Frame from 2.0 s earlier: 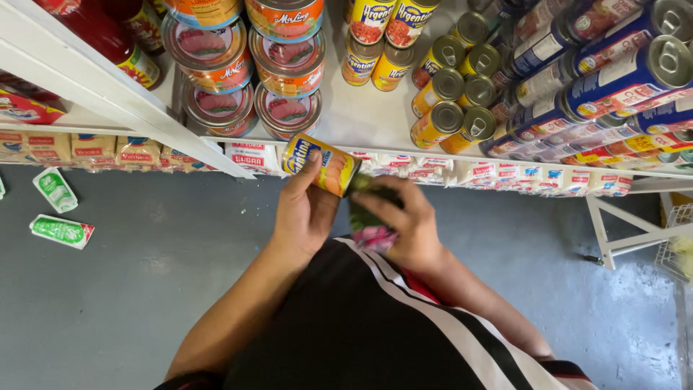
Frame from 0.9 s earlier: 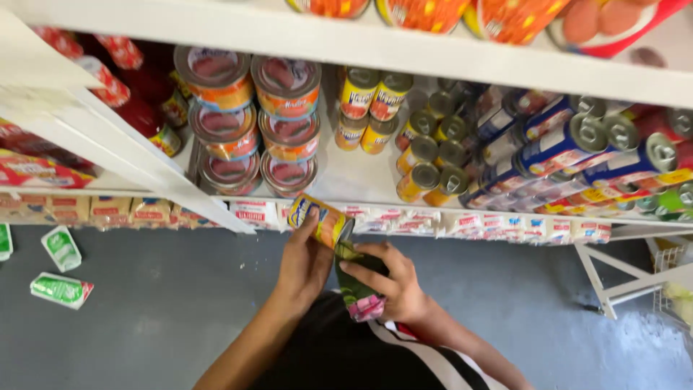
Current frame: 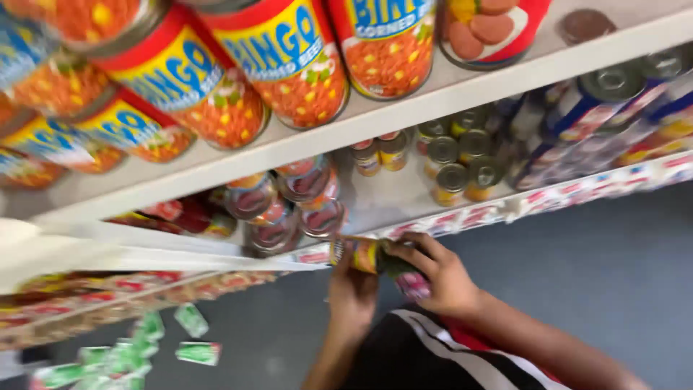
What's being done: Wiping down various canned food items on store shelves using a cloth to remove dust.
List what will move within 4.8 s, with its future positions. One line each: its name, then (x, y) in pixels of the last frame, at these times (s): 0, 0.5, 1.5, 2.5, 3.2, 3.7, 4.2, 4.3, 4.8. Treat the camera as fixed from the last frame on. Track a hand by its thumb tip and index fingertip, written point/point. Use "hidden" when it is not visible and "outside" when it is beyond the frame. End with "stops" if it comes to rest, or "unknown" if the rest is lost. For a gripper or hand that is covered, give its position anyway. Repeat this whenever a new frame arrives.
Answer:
green and pink patterned cloth: (404, 271) (398, 255) (402, 313) (409, 291) (396, 282) (390, 274) (374, 248) (370, 268) (380, 250)
short yellow Argentina sausage can: (356, 255) (352, 242) (351, 275) (362, 241) (339, 234) (364, 254) (382, 263) (358, 244) (362, 251)
left hand: (348, 246)/(362, 241) (346, 236)/(352, 225) (342, 268)/(357, 257) (348, 228)/(367, 225) (330, 223)/(344, 225) (335, 233)/(357, 230) (376, 259)/(360, 235) (326, 232)/(348, 226) (335, 229)/(362, 208)
right hand: (408, 286)/(388, 246) (399, 264)/(389, 231) (400, 327)/(384, 301) (394, 291)/(387, 270) (381, 284)/(375, 268) (380, 291)/(370, 266) (378, 269)/(360, 228) (370, 296)/(353, 266) (381, 278)/(372, 240)

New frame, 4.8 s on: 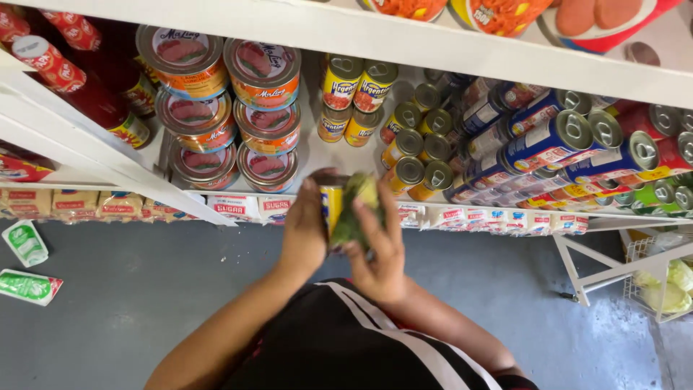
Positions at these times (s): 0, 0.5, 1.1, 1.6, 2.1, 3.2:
green and pink patterned cloth: (356, 213) (352, 282) (370, 226) (374, 216) (355, 245) (401, 239)
short yellow Argentina sausage can: (332, 210) (351, 230) (350, 255) (342, 230) (332, 230) (355, 239)
left hand: (316, 177)/(346, 168) (383, 250)/(356, 197) (382, 273)/(356, 224) (363, 235)/(344, 200) (345, 252)/(339, 206) (361, 264)/(362, 216)
right hand: (346, 243)/(352, 201) (345, 244)/(339, 222) (371, 188)/(358, 214) (386, 216)/(379, 198) (361, 260)/(338, 240) (404, 243)/(391, 219)

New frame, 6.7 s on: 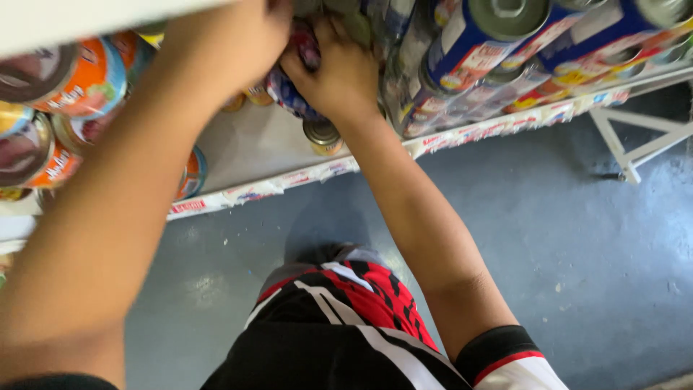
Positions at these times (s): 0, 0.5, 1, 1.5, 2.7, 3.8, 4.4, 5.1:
green and pink patterned cloth: (295, 76) (275, 89) (131, 92) (205, 163) (238, 148) (232, 169) (185, 170) (193, 124)
tall yellow Argentina corned beef can: (189, 62) (189, 62) hidden hidden (253, 146) (253, 139) (256, 140) (259, 143)
right hand: (285, 52)/(312, 12) (263, 45)/(280, 27) (113, 111)/(136, 42) (202, 197)/(215, 145) (268, 157)/(227, 142) (254, 171)/(208, 161) (200, 172)/(165, 150) (184, 138)/(206, 123)

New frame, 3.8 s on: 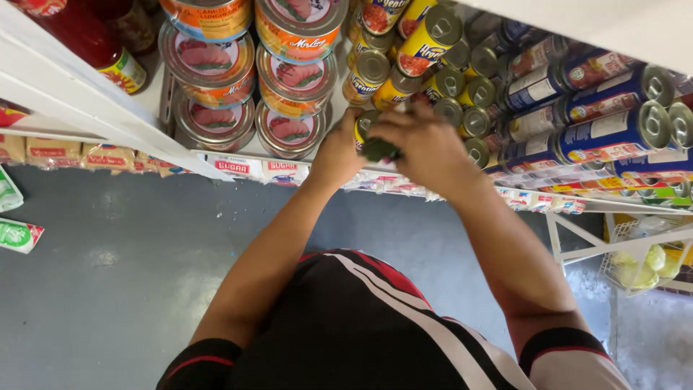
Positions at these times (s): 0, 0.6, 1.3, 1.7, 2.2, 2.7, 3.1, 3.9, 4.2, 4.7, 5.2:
green and pink patterned cloth: (381, 146) (353, 130) (369, 96) (375, 98) (357, 98) (357, 118) (348, 101) (358, 97) (394, 131) (429, 156) (428, 175)
tall yellow Argentina corned beef can: (366, 129) (369, 132) (372, 135) (371, 134) (364, 144) (362, 145) (360, 147) (364, 146) (370, 149) (372, 153) (382, 183)
left hand: (377, 153)/(363, 119) (370, 153)/(363, 130) (381, 149)/(355, 110) (381, 150)/(357, 113) (379, 153)/(359, 116) (378, 156)/(367, 126) (375, 158)/(361, 135) (381, 154)/(359, 125) (375, 156)/(366, 122) (395, 176)/(374, 129) (366, 152)/(380, 145)
right hand: (396, 156)/(368, 131) (360, 137)/(352, 106) (352, 103)/(381, 100) (359, 102)/(382, 98) (351, 103)/(367, 96) (347, 115)/(362, 111) (340, 107)/(357, 92) (344, 109)/(367, 96) (369, 128)/(387, 124) (406, 162)/(435, 141) (400, 189)/(433, 170)

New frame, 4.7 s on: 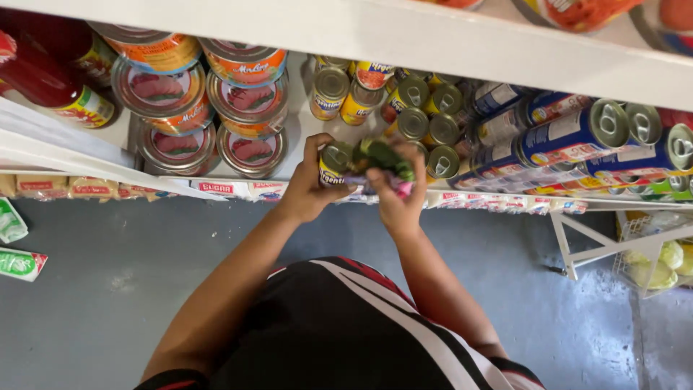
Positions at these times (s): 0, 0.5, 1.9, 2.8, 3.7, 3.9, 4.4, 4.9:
green and pink patterned cloth: (384, 166) (381, 185) (327, 263) (340, 202) (329, 274) (354, 211) (330, 252) (325, 274)
tall yellow Argentina corned beef can: (335, 166) (342, 195) (304, 210) (303, 212) (308, 215) (310, 225) (303, 219) (291, 214)
left hand: (359, 187)/(336, 143) (322, 166)/(338, 158) (284, 174)/(299, 175) (275, 178)/(302, 190) (279, 173)/(310, 179) (295, 190)/(316, 183) (282, 193)/(311, 186) (293, 200)/(295, 184)
right hand: (363, 173)/(389, 150) (355, 200)/(385, 179) (322, 287)/(336, 240) (328, 232)/(341, 196) (327, 290)/(329, 251) (343, 242)/(355, 204) (322, 263)/(335, 231) (319, 294)/(323, 250)

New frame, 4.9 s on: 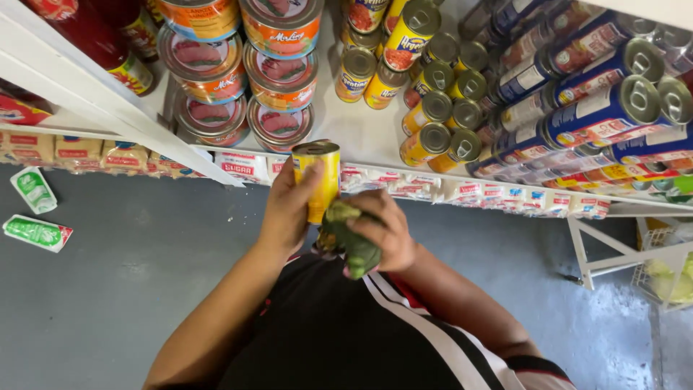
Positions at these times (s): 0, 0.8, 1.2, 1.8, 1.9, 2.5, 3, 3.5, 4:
green and pink patterned cloth: (349, 238) (355, 217) (366, 203) (378, 206) (383, 204) (394, 216) (371, 212) (377, 214) (390, 216)
tall yellow Argentina corned beef can: (318, 180) (318, 179) (311, 161) (315, 171) (325, 181) (353, 197) (328, 162) (345, 184) (352, 211)
left hand: (322, 165)/(322, 153) (339, 202)/(302, 136) (340, 178)/(313, 131) (348, 188)/(300, 136) (357, 198)/(311, 143) (381, 224)/(344, 157) (367, 175)/(324, 129) (355, 210)/(354, 161) (361, 226)/(367, 185)
right hand: (342, 258)/(347, 215) (348, 225)/(348, 208) (359, 206)/(352, 204) (375, 194)/(352, 192) (368, 209)/(359, 193) (346, 248)/(359, 216) (347, 240)/(362, 206) (372, 217)/(373, 184) (398, 215)/(375, 191)

